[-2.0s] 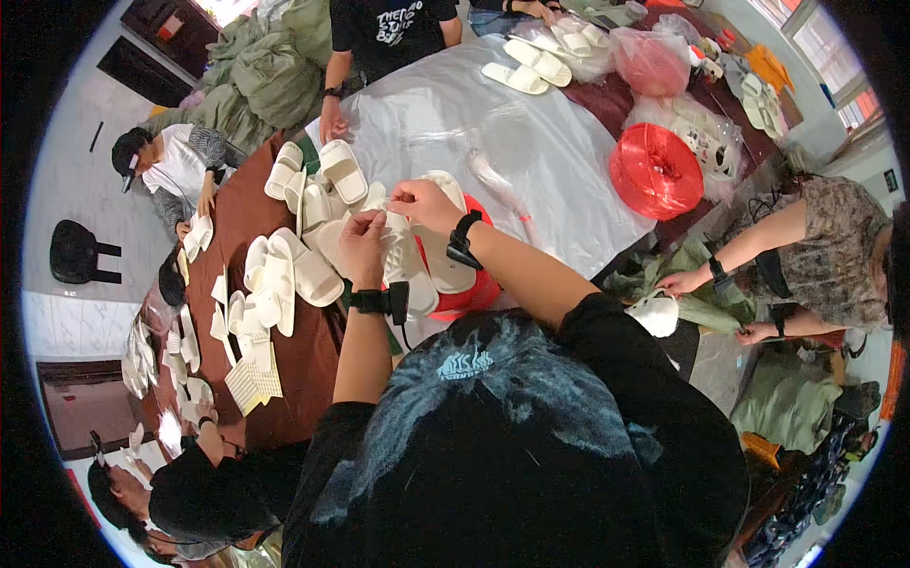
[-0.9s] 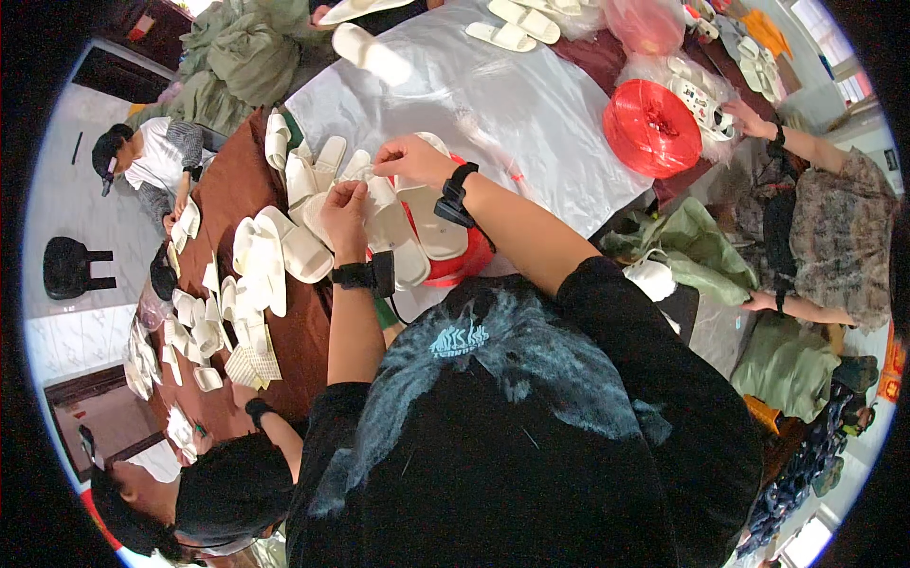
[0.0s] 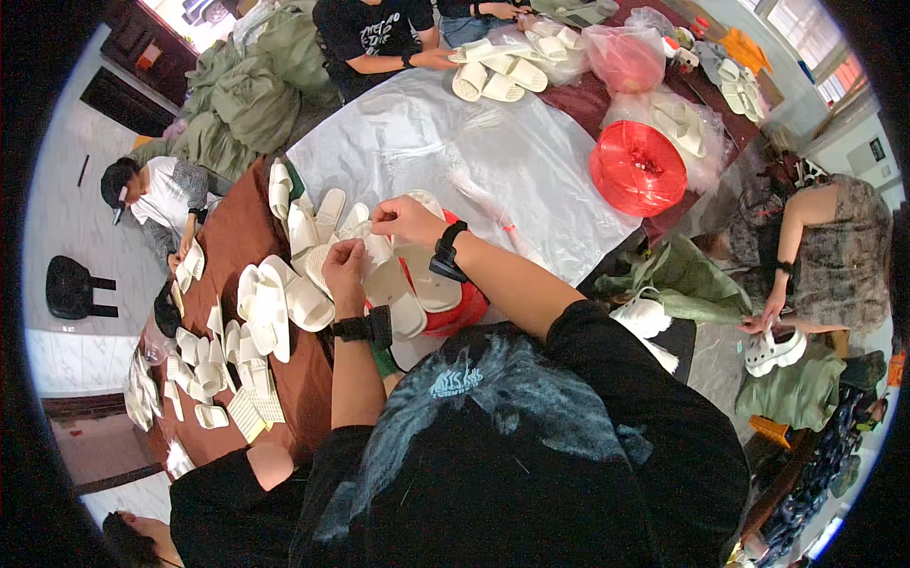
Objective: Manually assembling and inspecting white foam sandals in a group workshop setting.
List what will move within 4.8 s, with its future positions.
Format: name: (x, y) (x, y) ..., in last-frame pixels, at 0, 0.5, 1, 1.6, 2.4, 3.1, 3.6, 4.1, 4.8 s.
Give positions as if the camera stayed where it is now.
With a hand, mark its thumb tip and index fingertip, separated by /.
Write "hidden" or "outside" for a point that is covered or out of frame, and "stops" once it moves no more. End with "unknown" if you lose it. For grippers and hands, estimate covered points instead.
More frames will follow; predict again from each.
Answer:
white foam slide sandal: (392, 290) (392, 290) (392, 290) (392, 290) (387, 296) (464, 217) (627, 165) (626, 157) (626, 157)
white foam slide sandal: (428, 260) (428, 260) (428, 260) (428, 260) (428, 278) (458, 178) (638, 119) (632, 128) (632, 128)
left hand: (360, 244)/(357, 245) (364, 244)/(361, 243) (376, 240)/(374, 240) (365, 231)/(363, 235) (277, 234)/(290, 240) (146, 376)/(159, 371) (231, 331)/(227, 325) (354, 330)/(361, 330) (332, 297)/(337, 298)
right hand: (373, 231)/(376, 230) (374, 234)/(378, 233) (381, 232)/(386, 231) (388, 221)/(382, 215) (402, 275)/(373, 236) (481, 175)/(478, 163) (657, 145)/(660, 142) (488, 191)/(472, 178) (448, 342)/(445, 336)

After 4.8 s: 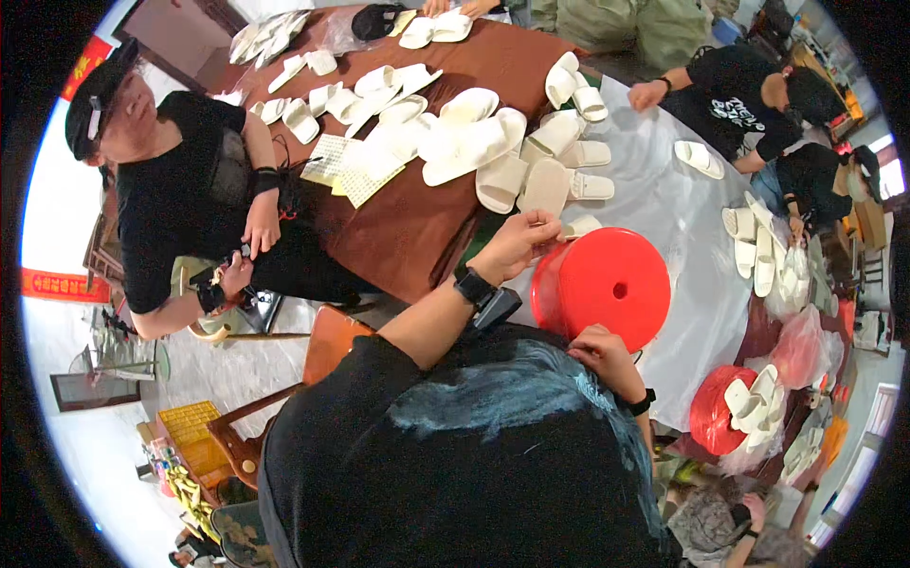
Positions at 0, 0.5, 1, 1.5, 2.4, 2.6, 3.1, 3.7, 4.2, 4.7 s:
white foam slide sandal: (472, 146) (480, 142) (505, 129) (644, 312) (628, 299) (628, 299) (656, 309) stops
white foam slide sandal: (500, 176) (500, 176) (500, 176) (500, 176) (592, 209) (595, 245) (614, 285) (625, 304) stops
left hand: (554, 222)/(554, 226) (490, 151)/(487, 131) (495, 142)/(500, 124) (627, 355)/(665, 326) (580, 234)/(589, 228) (593, 274)/(604, 266) (618, 307)/(638, 296) (576, 260)/(581, 254) (571, 258)/(575, 254) (556, 255)/(561, 249)
right hand: (570, 357)/(572, 351) (631, 335)/(627, 338) (669, 331)/(660, 342) (675, 330)/(664, 335) (662, 333)/(660, 333) (653, 338)/(654, 339) (651, 362)/(653, 364) (616, 396)/(616, 398) (633, 351)/(632, 356) (630, 374)/(637, 376)

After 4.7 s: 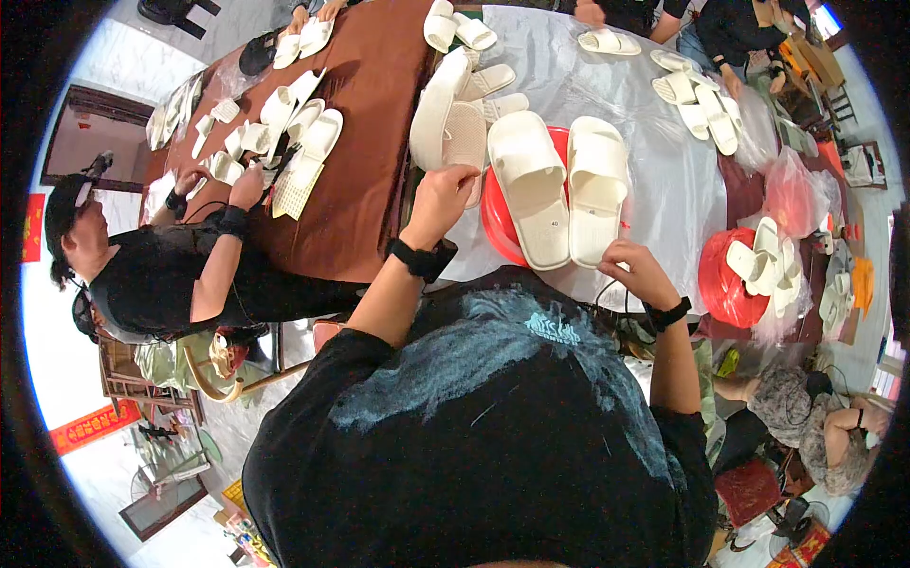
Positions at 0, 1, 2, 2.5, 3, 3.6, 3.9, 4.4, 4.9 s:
left hand: (471, 178)/(476, 172) (543, 122)/(533, 115) (593, 131)/(609, 131) (575, 111)/(575, 112) (559, 132)/(561, 128) (505, 128)/(504, 129) (493, 123)/(485, 125) (505, 121)/(498, 122) (532, 121)/(530, 124)
right hand: (601, 267)/(610, 267) (580, 202)/(587, 204) (579, 200)/(578, 196) (582, 201)/(578, 187) (574, 139)/(571, 125) (598, 133)/(595, 135) (613, 134)/(609, 134) (608, 132)/(605, 131) (549, 122)/(550, 123)

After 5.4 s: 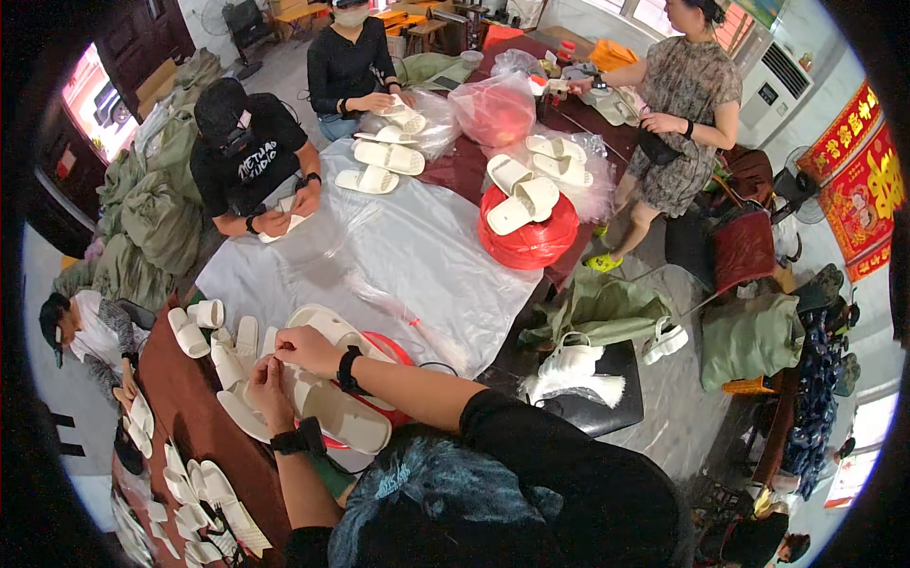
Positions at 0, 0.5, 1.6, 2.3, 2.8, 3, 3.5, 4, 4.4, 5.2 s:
white foam slide sandal: (343, 345) (343, 345) (343, 345) (343, 345) (343, 345) (343, 345) (346, 357) (349, 357) (367, 339) (546, 230)
white foam slide sandal: (333, 403) (333, 403) (333, 403) (333, 403) (333, 403) (333, 403) (333, 403) (333, 403) (363, 391) (478, 268)
left hand: (272, 362)/(275, 358) (269, 364)/(275, 361) (272, 364)/(273, 361) (271, 363)/(275, 362) (269, 365)/(273, 362) (273, 363)/(275, 357) (268, 356)/(272, 353) (269, 354)/(271, 352) (305, 344)/(308, 346) (227, 371)/(230, 365)

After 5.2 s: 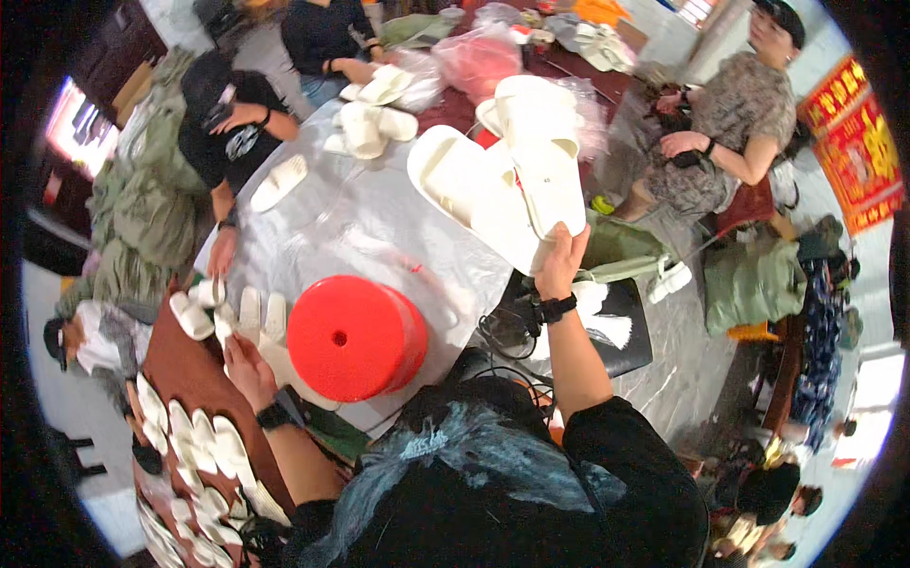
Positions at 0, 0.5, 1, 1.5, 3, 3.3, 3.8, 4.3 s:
white foam slide sandal: (542, 153) (602, 125) (628, 136) (643, 161) (634, 145) (632, 136) (621, 136) (598, 131)
white foam slide sandal: (476, 193) (539, 144) (570, 142) (591, 165) (569, 162) (564, 155) (552, 159) (528, 162)
left hand: (230, 340)/(232, 334) (326, 312)/(327, 318) (320, 314)/(321, 321) (319, 313)/(321, 320) (320, 313)/(322, 320) (321, 314)/(323, 320) (322, 313)/(323, 319) (394, 272)/(395, 264)
right hand: (562, 227)/(574, 214) (604, 199)/(611, 194) (619, 204)/(624, 202) (631, 224)/(636, 225) (628, 219)/(638, 218) (630, 211)/(636, 206) (623, 213)/(630, 207) (607, 209)/(617, 202)

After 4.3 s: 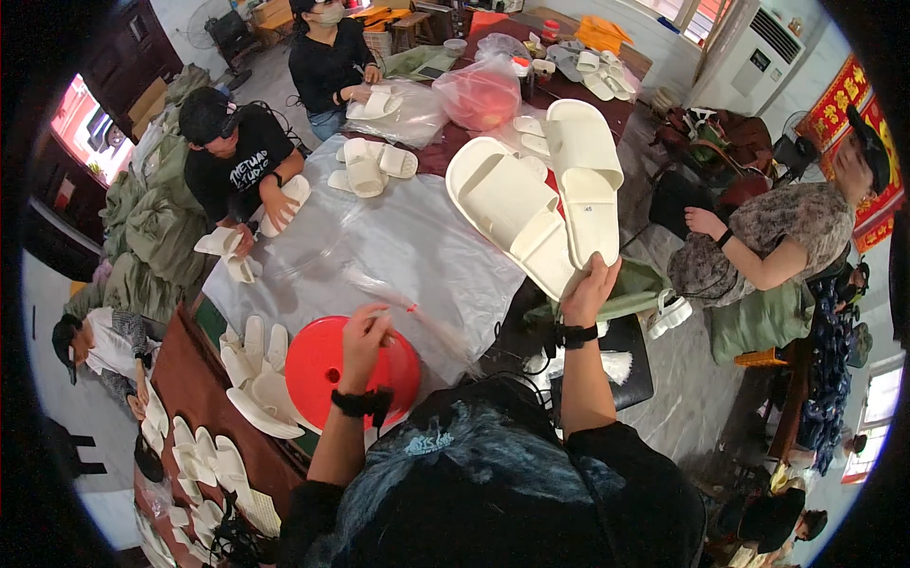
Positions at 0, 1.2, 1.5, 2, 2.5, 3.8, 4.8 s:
white foam slide sandal: (586, 180) (372, 291) (384, 306) (389, 285) hidden (596, 253) (559, 277)
white foam slide sandal: (515, 214) (361, 372) (359, 381) (377, 380) hidden (530, 218) (565, 245)
left hand: (387, 317)/(388, 309) (360, 349)/(360, 324) (349, 360)/(358, 336) (355, 317)/(377, 297) (349, 308)/(364, 305) (339, 356)/(341, 356) (339, 358)/(339, 358)
right hand: (599, 257)/(611, 247) (449, 341)/(435, 312) (454, 362)/(440, 341) (389, 365)/(350, 311) unknown

